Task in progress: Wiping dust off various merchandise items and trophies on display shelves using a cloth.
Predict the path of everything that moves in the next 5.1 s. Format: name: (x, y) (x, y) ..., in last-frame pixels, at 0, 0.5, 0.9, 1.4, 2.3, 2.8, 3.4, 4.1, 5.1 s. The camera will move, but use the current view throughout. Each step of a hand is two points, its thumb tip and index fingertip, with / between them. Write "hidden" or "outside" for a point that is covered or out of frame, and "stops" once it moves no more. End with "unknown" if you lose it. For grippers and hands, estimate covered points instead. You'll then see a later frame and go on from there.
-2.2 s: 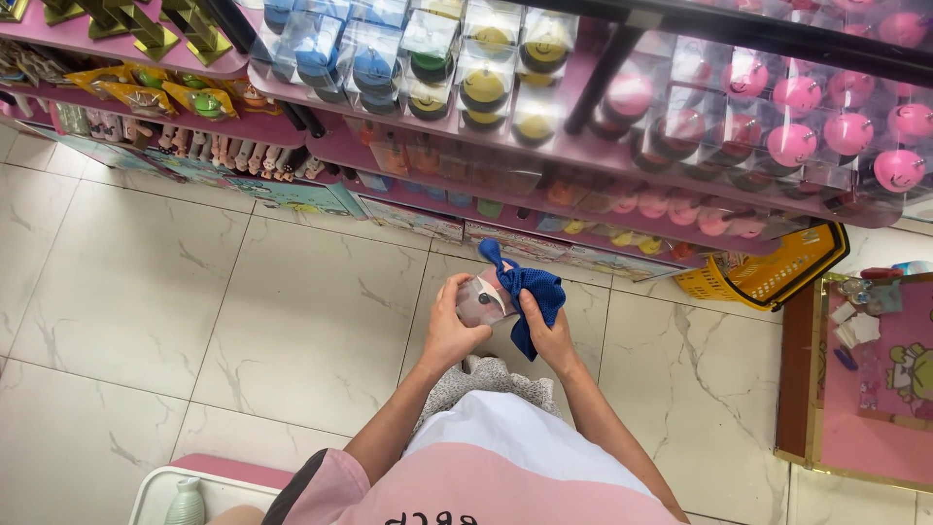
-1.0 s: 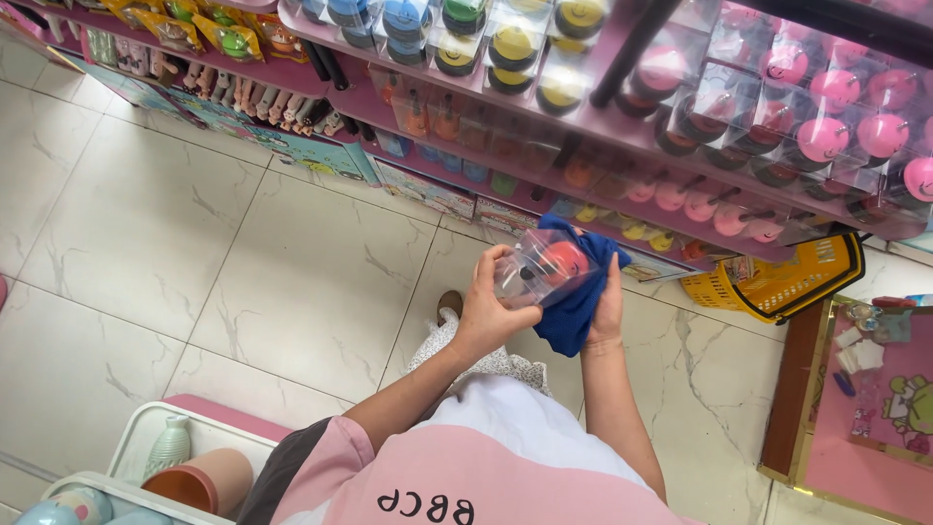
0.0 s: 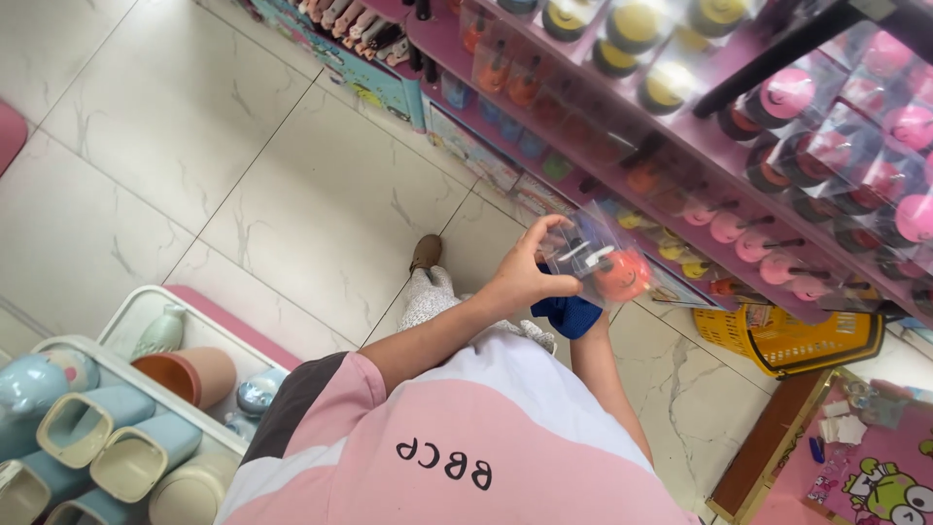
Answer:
blue cloth: (569, 309) (529, 262) (522, 205) (522, 208) (536, 176) (551, 179) (504, 107) (447, 175) (273, 88)
clear box with red ball toy: (601, 262) (519, 182) (443, 102) (416, 0) (417, 9) stops
left hand: (572, 286)/(565, 221) (498, 214)/(487, 154) (439, 141)/(418, 85) (429, 32)/outside (441, 22)/outside (456, 136)/(459, 126) (485, 85)/(497, 90) (424, 194)/(437, 145) (247, 72)/(259, 36)
right hand: (601, 255)/(573, 235) (556, 202)/(534, 193) (544, 176)/(526, 172) (551, 187)/(537, 181) (545, 172)/(553, 168) (567, 182)/(576, 176) (519, 125)/(537, 97) (455, 192)/(465, 155) (284, 77)/(287, 71)

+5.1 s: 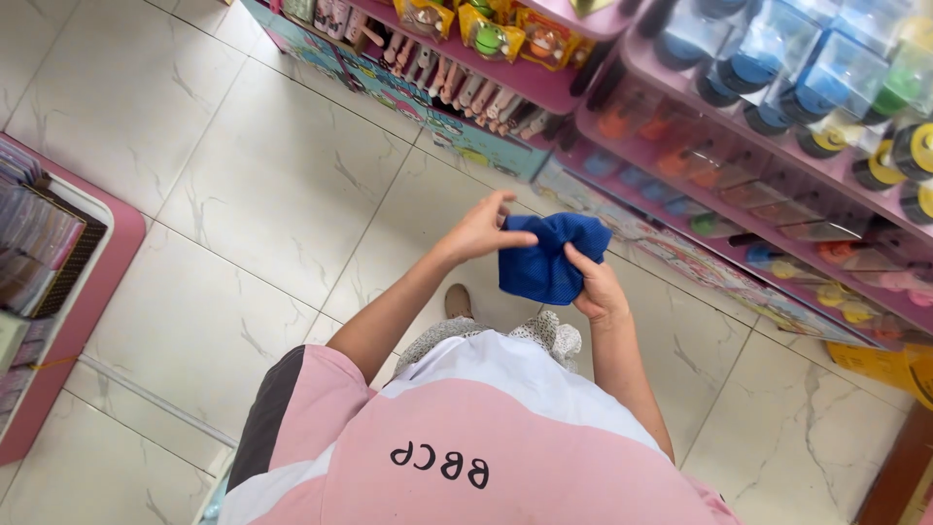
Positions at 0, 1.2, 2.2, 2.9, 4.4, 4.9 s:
blue cloth: (548, 255) (577, 118) outside (535, 12) (569, 26) (586, 26)
gold skyscraper model: hidden outside outside (482, 9) outside (531, 6)
left hand: (531, 248)/(517, 198) outside outside (482, 37)/outside (504, 27)/outside (514, 39)/outside
right hand: (566, 247)/(556, 235) (606, 107)/(596, 100) (532, 13)/outside (498, 35)/outside (561, 37)/(567, 12) (544, 18)/outside

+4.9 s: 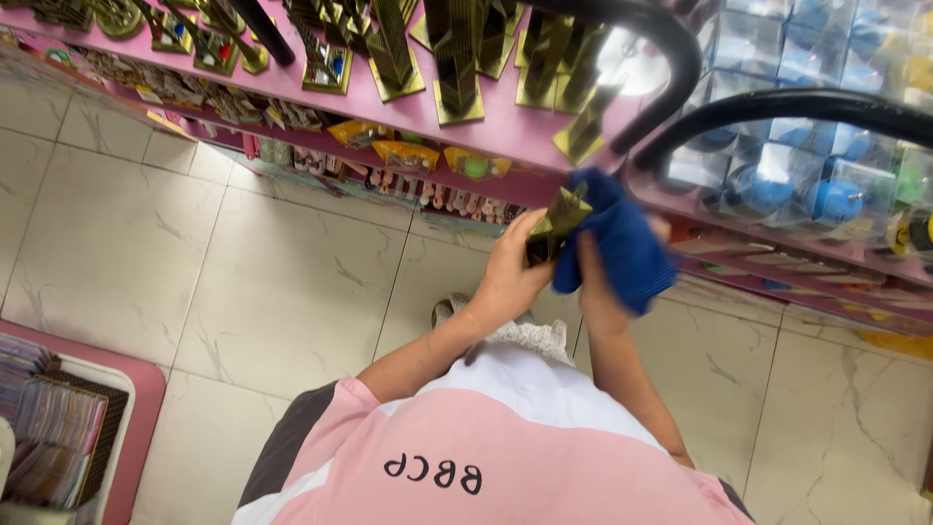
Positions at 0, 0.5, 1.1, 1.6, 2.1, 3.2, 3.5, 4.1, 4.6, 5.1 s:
blue cloth: (620, 241) (610, 229) (669, 223) (577, 230) (592, 247) (653, 270) (660, 271) (631, 213) (677, 225) (652, 240)
gold skyscraper model: (557, 225) (559, 221) (571, 243) (492, 189) (507, 152) (529, 106) stops
gold skyscraper model: (589, 124) (589, 124) (589, 124) (589, 124) (589, 124) (589, 124) (594, 104) (583, 172) (601, 219) (603, 286)
left hand: (548, 257)/(552, 209) (561, 253)/(556, 210) (572, 273)/(569, 230) (540, 198)/(528, 177) (532, 154)/(509, 132) (597, 162)/(567, 120) (619, 124)/(582, 93) (608, 189)/(604, 170) (625, 238)/(628, 213) (582, 283)/(665, 263)
right hand: (572, 232)/(613, 219) (556, 231)/(605, 198) (604, 230)/(667, 201) (565, 240)/(589, 203) (564, 254)/(591, 236) (639, 268)/(661, 255) (644, 273)/(666, 259) (630, 219)/(649, 197) (648, 213)/(677, 205) (625, 242)/(639, 218)

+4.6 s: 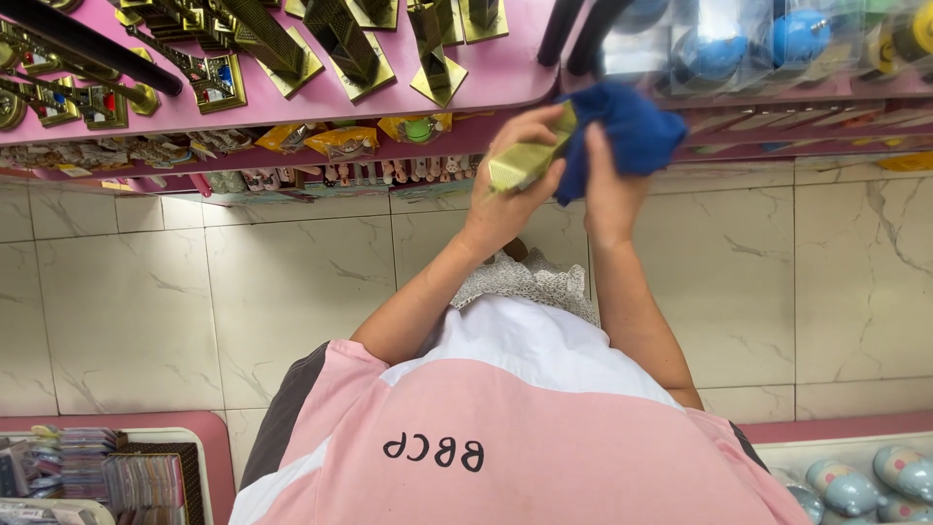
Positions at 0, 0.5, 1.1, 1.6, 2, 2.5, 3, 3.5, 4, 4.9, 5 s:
blue cloth: (624, 131) (600, 157) (627, 145) (680, 152) (577, 189) (636, 169) (692, 185) (693, 181) (663, 165) (615, 179) (608, 187)
gold skyscraper model: (528, 157) (549, 229) (545, 198) (533, 170) (556, 145) (528, 139) (517, 39) (519, 35) (512, 48) stops
left hand: (564, 168)/(555, 141) (534, 229)/(603, 185) (572, 221)/(593, 164) (550, 188)/(553, 151) (549, 181)/(557, 142) (547, 157)/(542, 116) (530, 52)/(513, 24) (544, 60)/(501, 13) (384, 74)/(329, 63) (220, 49)/(195, 63) (218, 52)/(198, 62)
right hand: (588, 129)/(619, 109) (573, 168)/(580, 137) (627, 169)/(603, 140) (646, 164)/(674, 133) (536, 183)/(571, 128) (601, 167)/(629, 151) (670, 185)/(712, 163) (672, 180)/(710, 160) (644, 165)/(669, 144) (598, 178)/(618, 161) (590, 186)/(612, 167)

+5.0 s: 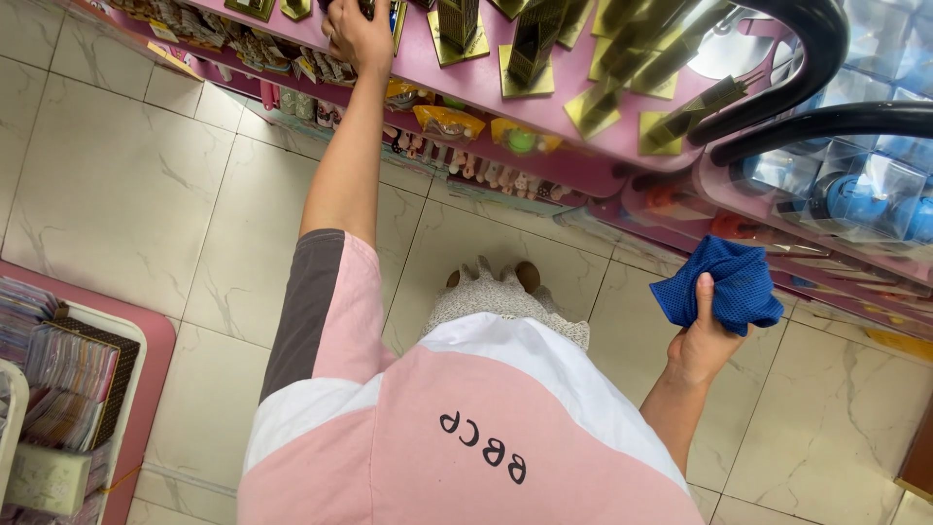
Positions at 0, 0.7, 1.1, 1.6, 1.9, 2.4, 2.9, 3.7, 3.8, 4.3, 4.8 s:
blue cloth: (720, 286) (594, 232) (545, 285) (600, 292) (544, 296) (590, 276) (534, 300) (569, 308) (568, 317) (590, 324) (559, 311)
bronze Eiffel Tower model with colored base: (382, 17) (498, 233) (496, 284) (534, 272) (519, 263) (546, 302) (510, 270) (509, 298) (506, 301) (514, 329) (478, 323)
left hand: outside (519, 223)/(517, 163) (522, 280)/(533, 222) (537, 248)/(540, 211) (525, 257)/(544, 212) (549, 276)/(555, 237) (522, 253)/(525, 220) (530, 281)/(529, 223) (530, 290)/(527, 220) (548, 315)/(560, 248) (520, 322)/(483, 208)
right hand: (703, 278)/(730, 270) (595, 245)/(606, 217) (510, 280)/(528, 239) (561, 288)/(597, 242) (521, 294)/(552, 251) (566, 266)/(584, 252) (508, 293)/(539, 257) (536, 306)/(553, 260) (521, 324)/(533, 277) (541, 317)/(549, 299) (510, 305)/(515, 285)

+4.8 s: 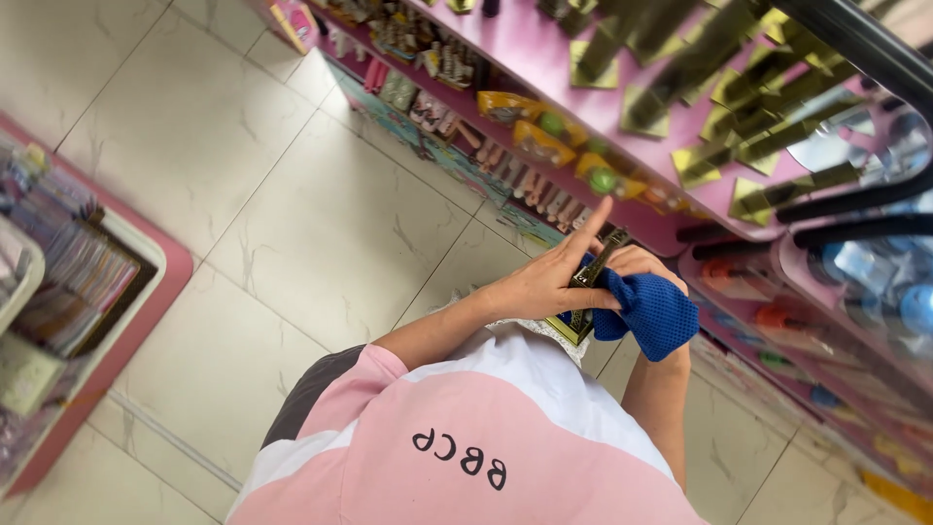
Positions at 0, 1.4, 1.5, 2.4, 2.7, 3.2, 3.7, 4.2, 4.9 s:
blue cloth: (649, 311) (655, 188) (658, 187) (630, 132) (617, 119) (605, 105) (600, 105) (592, 113) (579, 118)
bronze Eiffel Tower model with colored base: (583, 292) (502, 142) (514, 101) (545, 20) (544, 18) (541, 26) (533, 19) stops
left hand: (615, 308)/(602, 197) (533, 183)/(517, 138) (539, 148)/(521, 105) (565, 58)/(542, 18) (567, 58)/(539, 7) (547, 62)/(533, 22) (506, 31)/(482, 19) outside (469, 2)/outside
right hand: (599, 295)/(609, 277) (628, 173)/(650, 158) (632, 173)/(656, 161) (607, 121)/(631, 108) (592, 110)/(612, 95) (579, 97)/(599, 80) (575, 98)/(593, 83) (567, 105)/(584, 90) (553, 114)/(564, 101)

